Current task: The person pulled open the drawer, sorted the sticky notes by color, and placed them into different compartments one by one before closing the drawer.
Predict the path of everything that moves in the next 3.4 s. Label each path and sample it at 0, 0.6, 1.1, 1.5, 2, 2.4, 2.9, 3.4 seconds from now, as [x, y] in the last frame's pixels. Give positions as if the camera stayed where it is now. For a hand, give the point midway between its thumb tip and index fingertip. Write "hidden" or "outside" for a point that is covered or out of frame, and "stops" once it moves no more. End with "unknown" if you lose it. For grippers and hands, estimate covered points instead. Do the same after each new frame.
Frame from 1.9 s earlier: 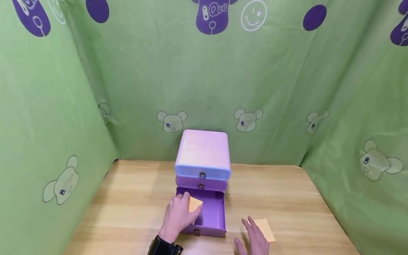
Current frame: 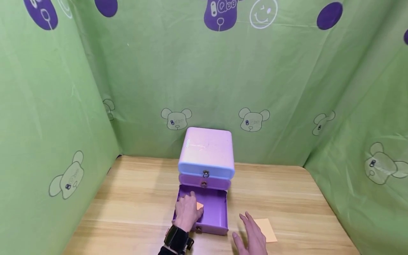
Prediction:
orange sticky note: [266, 229] [266, 229] [266, 229] [266, 229] [266, 229] [266, 229] [266, 229] [256, 224]
left hand: [207, 202] [206, 200] [206, 196] [210, 200] [213, 216] [214, 222] [215, 232] [219, 241]
right hand: [247, 222] [247, 222] [248, 219] [250, 217] [255, 215] [259, 213] [263, 212] [264, 217]

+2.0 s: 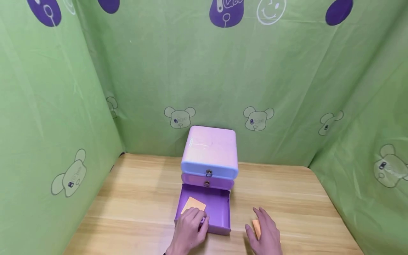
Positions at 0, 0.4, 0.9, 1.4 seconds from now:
left hand: [216, 216] [217, 223] [218, 233] [222, 241]
right hand: [259, 216] [262, 214] [267, 213] [268, 218]

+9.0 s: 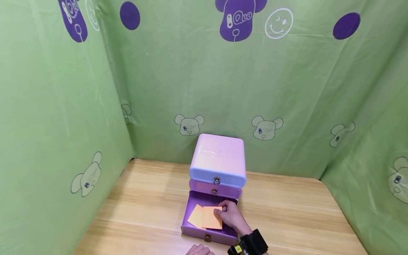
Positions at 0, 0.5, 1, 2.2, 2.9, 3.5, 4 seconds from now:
right hand: [226, 208] [226, 209] [226, 206] [233, 209] [218, 231] [211, 244] [210, 246]

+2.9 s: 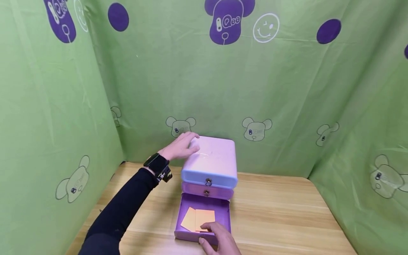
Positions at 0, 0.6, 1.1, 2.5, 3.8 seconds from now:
purple plastic drawer: [203, 219] [204, 219] [204, 219] [204, 209] hidden
right hand: [210, 232] [203, 245] [203, 247] [204, 223] unknown

